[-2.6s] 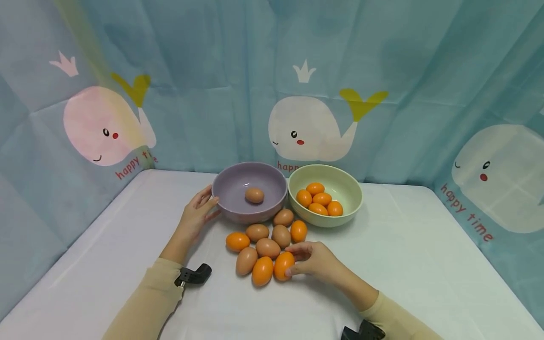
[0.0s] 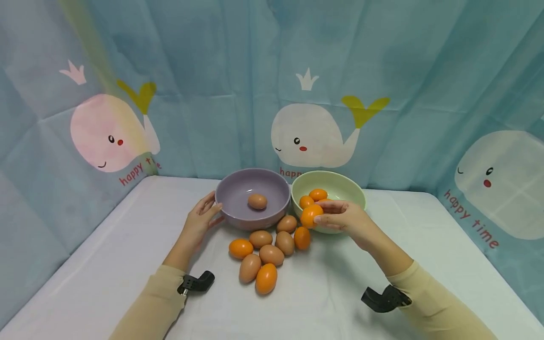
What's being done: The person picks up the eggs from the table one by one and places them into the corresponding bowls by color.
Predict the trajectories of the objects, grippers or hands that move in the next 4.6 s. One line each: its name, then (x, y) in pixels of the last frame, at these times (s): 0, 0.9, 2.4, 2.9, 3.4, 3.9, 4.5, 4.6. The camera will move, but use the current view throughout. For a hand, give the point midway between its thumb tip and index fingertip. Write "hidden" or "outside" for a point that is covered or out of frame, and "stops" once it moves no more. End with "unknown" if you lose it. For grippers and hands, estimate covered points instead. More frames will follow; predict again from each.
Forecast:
orange egg: (312, 216) (313, 186) (305, 191) (306, 194) stops
right hand: (310, 213) (310, 183) (302, 187) (303, 191) (309, 188) (314, 200) (308, 226) (308, 229)

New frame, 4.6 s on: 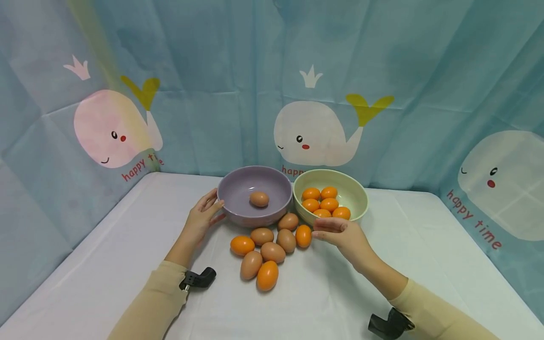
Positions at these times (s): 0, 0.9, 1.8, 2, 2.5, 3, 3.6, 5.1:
orange egg: (303, 236) (303, 236) (302, 235) (302, 235) (301, 235) (303, 235) (304, 228) (329, 191)
right hand: (309, 227) (305, 239) (299, 238) (299, 239) (299, 239) (301, 237) (302, 229) (327, 191)

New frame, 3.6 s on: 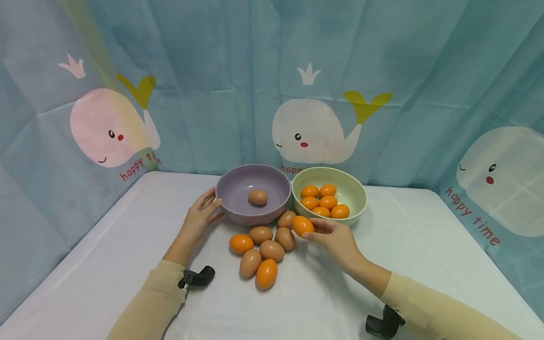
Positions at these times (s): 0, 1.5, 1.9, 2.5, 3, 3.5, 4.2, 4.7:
orange egg: (303, 226) (327, 188) (326, 187) (321, 188) stops
right hand: (301, 227) (326, 189) (324, 186) (319, 186) (319, 189) stops

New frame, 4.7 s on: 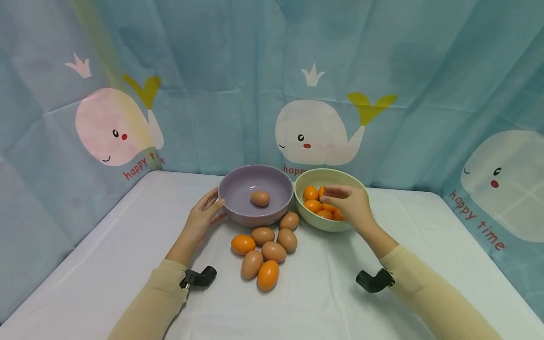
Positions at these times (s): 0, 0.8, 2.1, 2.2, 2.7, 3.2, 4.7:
brown egg: (287, 240) (287, 240) (287, 239) (287, 240) (287, 235) (280, 214) (245, 199)
right hand: (318, 193) (299, 225) (283, 239) (284, 240) (285, 233) (275, 211) (240, 199)

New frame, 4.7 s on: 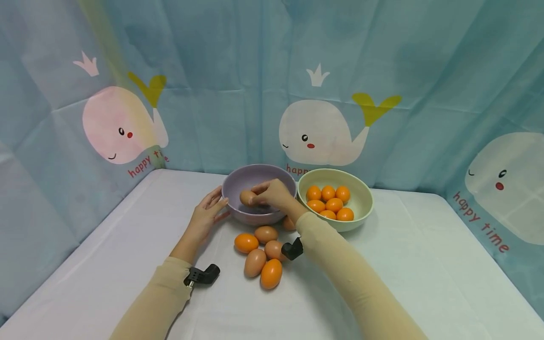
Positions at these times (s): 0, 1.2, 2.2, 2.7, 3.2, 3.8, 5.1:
brown egg: (248, 197) (253, 207) stops
brown egg: (275, 250) (275, 250) (275, 250) (275, 250) (276, 251) (278, 248) (269, 202)
right hand: (243, 198) (246, 197) (271, 230) (276, 242) (273, 249) (273, 245) (264, 200)

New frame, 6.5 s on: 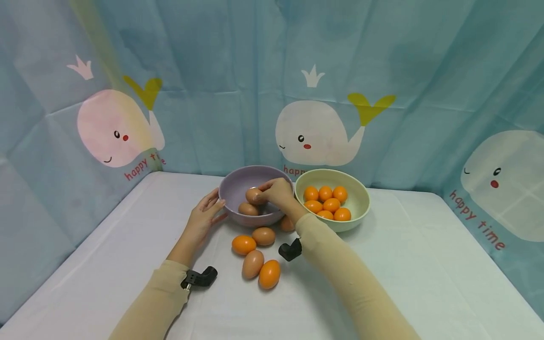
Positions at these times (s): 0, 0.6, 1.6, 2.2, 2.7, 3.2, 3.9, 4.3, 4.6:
right hand: (249, 194) (248, 202) (252, 196) (264, 223) (267, 238) (264, 253) (263, 267) (263, 272) (263, 273)

